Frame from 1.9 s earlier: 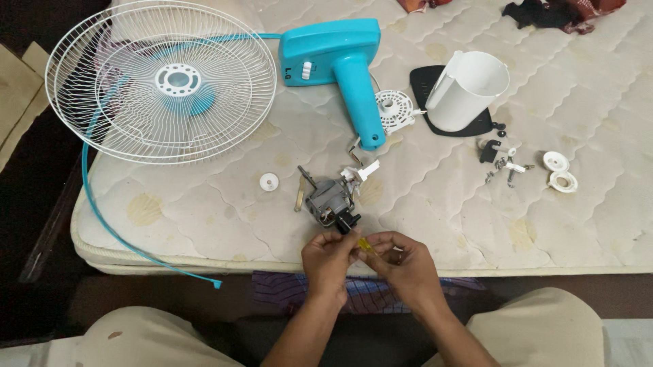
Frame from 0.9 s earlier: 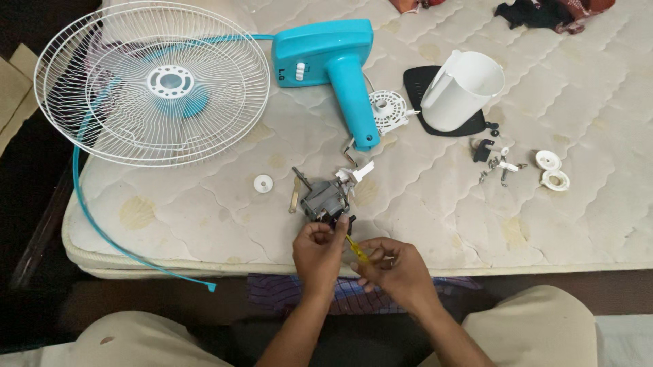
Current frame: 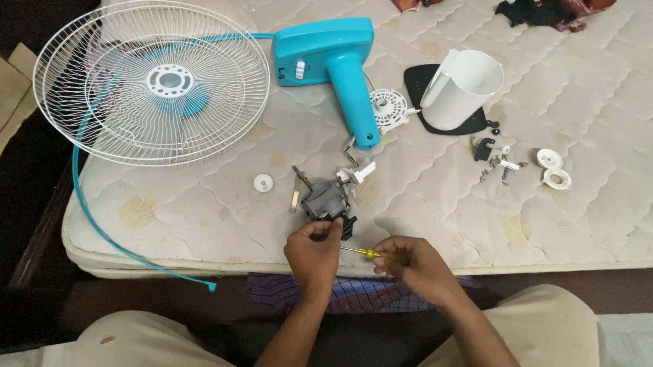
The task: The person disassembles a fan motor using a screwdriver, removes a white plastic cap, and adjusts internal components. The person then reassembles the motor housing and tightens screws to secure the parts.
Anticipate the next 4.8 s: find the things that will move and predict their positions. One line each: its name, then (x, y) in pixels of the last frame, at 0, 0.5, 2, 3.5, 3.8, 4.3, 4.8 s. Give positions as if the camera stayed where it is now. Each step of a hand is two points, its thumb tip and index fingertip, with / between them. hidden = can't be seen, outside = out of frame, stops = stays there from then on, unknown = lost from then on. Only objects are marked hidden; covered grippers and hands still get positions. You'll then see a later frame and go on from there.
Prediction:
yellow-handled screwdriver: (371, 254) (388, 234) (490, 196) (375, 226) (381, 224) stops
small metal screw: hidden (362, 214) (492, 168) (463, 190) stops
left hand: (339, 220)/(334, 227) (343, 222)/(339, 228) (375, 244)/(367, 236) (312, 220)/(302, 213) (305, 220)/(303, 204) (308, 220)/(300, 201) (305, 220)/(294, 204)
right hand: (379, 265)/(374, 257) (389, 241)/(387, 236) (469, 197)/(467, 207) (359, 228)/(351, 224) (361, 225)/(348, 218) (363, 220)/(352, 210) (362, 221)/(347, 212)

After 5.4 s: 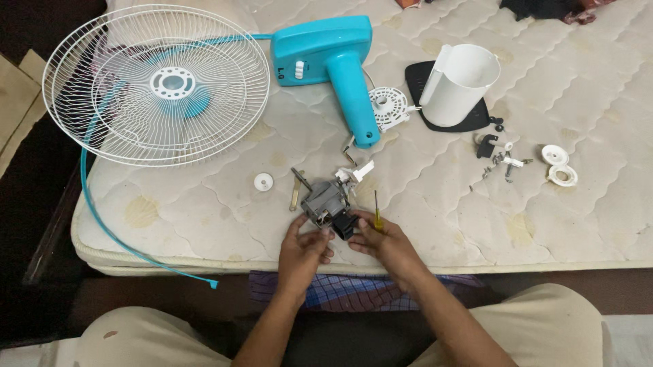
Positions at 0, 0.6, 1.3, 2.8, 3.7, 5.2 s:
yellow-handled screwdriver: (377, 219) (360, 234) (352, 223) (338, 257) (337, 257) (335, 252)
grey fan motor assembly: (328, 203) (309, 203) (301, 205) (309, 207) stops
left hand: (328, 229)/(310, 215) (294, 212)/(314, 216) (279, 219)/(311, 213) (290, 216)/(318, 213) (281, 219)/(315, 211) (280, 219)/(316, 212)
right hand: (362, 220)/(349, 215) (340, 242)/(328, 226) (356, 234)/(348, 231) (338, 244)/(327, 255) (336, 247)/(325, 255) (333, 245)/(323, 255)

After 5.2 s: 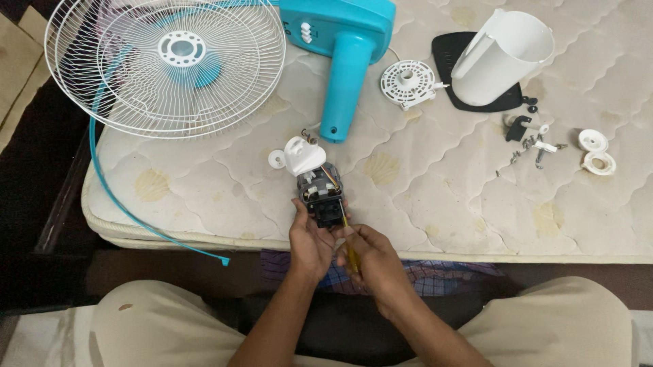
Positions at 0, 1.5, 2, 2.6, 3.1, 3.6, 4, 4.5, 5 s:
yellow-handled screwdriver: (348, 236) (355, 224) (360, 226) (353, 223) (352, 230) (354, 231) (353, 231) (353, 229) (351, 225)
right hand: (346, 229)/(335, 239) (360, 225)/(346, 218) (353, 232)/(353, 213) (355, 231)/(348, 218) (358, 227)/(343, 224) (362, 227)/(344, 224) (358, 228)/(344, 223) stops

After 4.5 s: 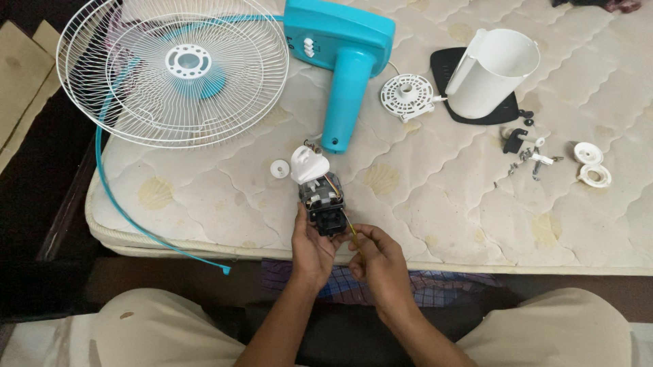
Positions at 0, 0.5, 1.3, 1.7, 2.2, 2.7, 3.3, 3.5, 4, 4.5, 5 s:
right hand: (359, 235)/(349, 229) (358, 237)/(348, 230) (359, 239)/(347, 232) (356, 238)/(347, 231) (348, 239)/(349, 228) (348, 241)/(347, 232) (350, 242)/(344, 232) (346, 240)/(349, 226) (351, 235)/(343, 234) (351, 234)/(342, 239) (346, 241)/(347, 234)

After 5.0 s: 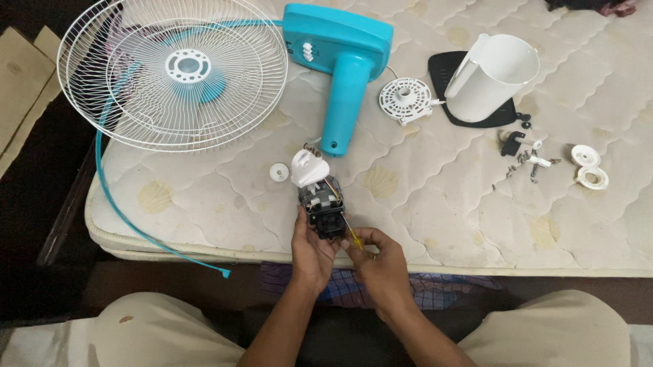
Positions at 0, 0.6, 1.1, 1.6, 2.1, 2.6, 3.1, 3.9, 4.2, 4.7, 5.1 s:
yellow-handled screwdriver: (355, 239) (354, 237) (353, 237) (353, 233) (353, 235) (353, 236) (357, 239) hidden hidden (370, 269) (380, 292)
right hand: (345, 243)/(347, 236) (347, 241)/(345, 234) (347, 244)/(346, 227) (355, 239)/(346, 236) (357, 232)/(345, 239) (356, 230)/(344, 237) (359, 232)/(351, 236) (345, 218)/(347, 215) (345, 220)/(349, 216) (367, 232)/(367, 219) (378, 250)/(361, 253)

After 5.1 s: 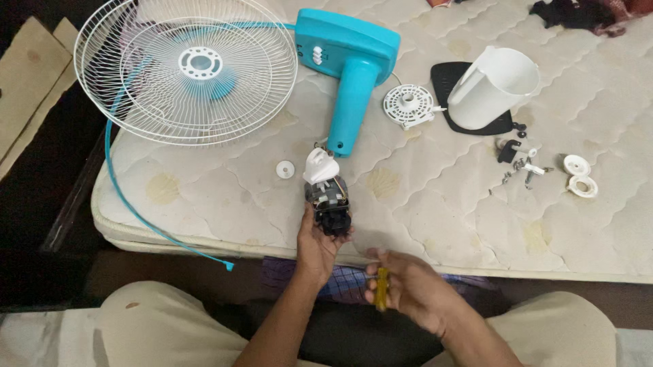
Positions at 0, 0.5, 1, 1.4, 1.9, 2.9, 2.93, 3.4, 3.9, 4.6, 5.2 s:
yellow-handled screwdriver: (383, 285) (368, 227) (360, 236) (359, 235) (361, 239) (357, 237) (356, 236) (357, 233) stops
right hand: (381, 246)/(365, 248) (370, 220)/(357, 216) (366, 248)/(358, 242) (366, 238)/(352, 241) (368, 239)/(351, 241) (348, 239)/(349, 241) (348, 240)/(350, 241) (361, 229)/(362, 230) (357, 235)/(361, 236) (359, 240)/(367, 229) (359, 232)/(363, 227)

